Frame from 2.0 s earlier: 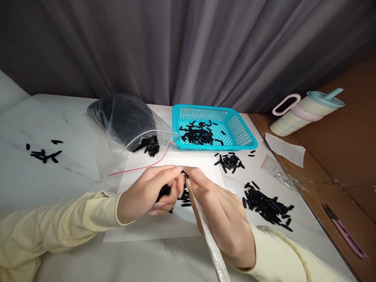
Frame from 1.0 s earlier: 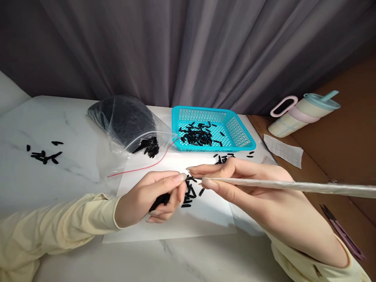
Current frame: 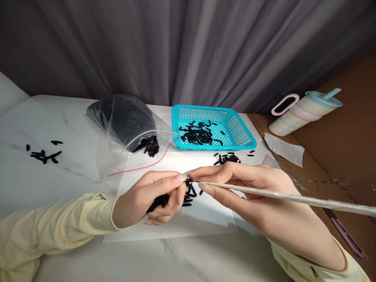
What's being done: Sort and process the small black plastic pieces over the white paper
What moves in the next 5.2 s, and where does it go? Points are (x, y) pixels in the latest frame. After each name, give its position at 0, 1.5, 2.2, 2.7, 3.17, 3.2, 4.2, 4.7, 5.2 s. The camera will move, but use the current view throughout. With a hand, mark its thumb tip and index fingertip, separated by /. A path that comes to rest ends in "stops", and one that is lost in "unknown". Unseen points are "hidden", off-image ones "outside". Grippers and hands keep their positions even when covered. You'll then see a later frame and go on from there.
white plastic-wrapped craft knife: (282, 196) (232, 235) (220, 232) (225, 225) (209, 214) stops
handful of black plastic pieces: (159, 201) (188, 187) hidden hidden (176, 177) (175, 177) (174, 159) (171, 174) (169, 189)
small black plastic piece: (189, 180) (213, 180) hidden hidden hidden hidden hidden hidden hidden
small black plastic piece: hidden hidden hidden hidden hidden hidden (178, 158) (189, 191) (188, 192)
left hand: (184, 176)/(177, 205) (214, 176)/(204, 191) (251, 184)/(241, 185) (262, 176)/(246, 186) (188, 165)/(183, 167) (188, 165)/(183, 168) (189, 146)/(180, 156) (189, 183)/(181, 194) (186, 186)/(178, 197)
right hand: (206, 184)/(204, 194) (220, 198)/(206, 189) (210, 205)/(200, 194) (213, 194)/(207, 188) (197, 188)/(197, 172) (192, 191)/(192, 174) (177, 158)/(182, 162) (196, 194)/(194, 191) (194, 197)/(191, 192)

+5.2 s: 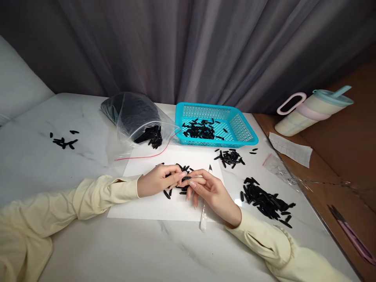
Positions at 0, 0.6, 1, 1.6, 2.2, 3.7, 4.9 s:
left hand: (184, 173)/(177, 184) (184, 175)/(179, 184) (184, 176)/(179, 185) (185, 177)/(180, 183) (183, 176)/(182, 180) (183, 178)/(187, 178) (179, 158)/(182, 169)
right hand: (191, 181)/(189, 179) (190, 183)/(187, 180) (192, 178)/(187, 181) (191, 179)/(190, 184) (193, 179)/(192, 180) (195, 180)/(194, 178) (168, 184)/(175, 175)

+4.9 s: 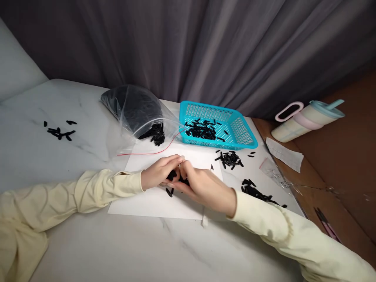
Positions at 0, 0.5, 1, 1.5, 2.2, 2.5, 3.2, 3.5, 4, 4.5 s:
small black plastic piece: hidden hidden hidden (187, 170) (184, 176) (183, 180) (188, 172) (188, 173) (185, 174) (185, 174)
left hand: (185, 157)/(186, 168) (186, 164)/(187, 176) (188, 169)/(182, 180) (186, 167)/(178, 180) (186, 170)/(176, 184) (189, 177)/(175, 186) (190, 170)/(181, 182) (190, 170)/(181, 183) (189, 167)/(175, 183) (188, 166)/(175, 185)
right hand: (173, 183)/(179, 174) (174, 181)/(178, 183) (181, 184)/(179, 185) (191, 172)/(192, 182) (184, 181)/(186, 184) (183, 184)/(186, 176) (190, 175)/(190, 173) (190, 175)/(187, 175) (190, 178)/(183, 175) (190, 178)/(185, 177)

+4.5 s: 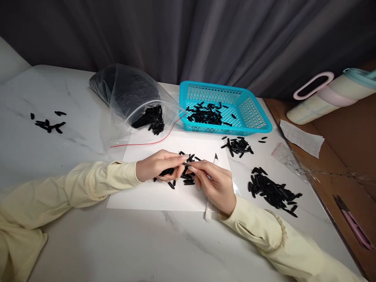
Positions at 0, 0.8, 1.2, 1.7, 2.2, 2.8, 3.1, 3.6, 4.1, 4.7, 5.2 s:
small black plastic piece: (187, 164) (187, 165) (187, 165) (187, 165) (188, 166) (190, 165) (189, 165) (223, 121) hidden hidden hidden
left hand: (190, 156)/(176, 178) (188, 159)/(176, 176) (188, 158)/(174, 177) (186, 159)/(178, 174) (186, 160)/(181, 173) (186, 163)/(186, 172) (184, 161)/(186, 171) (184, 153)/(186, 165) (186, 146)/(185, 162) (192, 160)/(185, 175) (190, 167)/(185, 181)
right hand: (193, 169)/(187, 168) (194, 169)/(186, 167) (195, 169)/(186, 168) (194, 170)/(186, 167) (193, 170)/(187, 166) (195, 168)/(190, 167) (195, 168)/(190, 167) (225, 126)/(225, 120) (167, 173)/(180, 172) (196, 166)/(197, 183) (196, 167)/(191, 182)

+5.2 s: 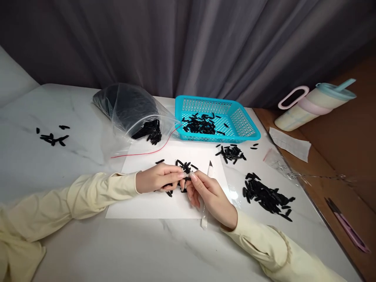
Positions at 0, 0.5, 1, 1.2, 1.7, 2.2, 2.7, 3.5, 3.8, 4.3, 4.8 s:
right hand: (190, 174)/(186, 189) (190, 175)/(187, 189) (190, 177)/(187, 188) (190, 176)/(188, 188) (191, 178)/(188, 188) (191, 178)/(188, 190) (190, 179)/(188, 190) (185, 185)/(186, 190) stops

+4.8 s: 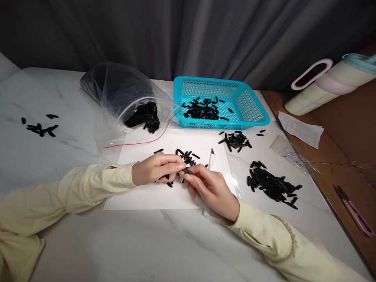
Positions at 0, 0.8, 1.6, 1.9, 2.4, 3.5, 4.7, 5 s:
handful of black plastic pieces: (165, 177) (165, 177) hidden hidden (164, 176) (165, 169) (166, 180) (164, 179)
left hand: (185, 165)/(178, 177) (185, 166)/(180, 177) (183, 167)/(181, 172) (182, 167)/(181, 172) (181, 165)/(180, 173) (184, 174)/(180, 175) (187, 169)/(168, 183) (184, 169)/(169, 182)

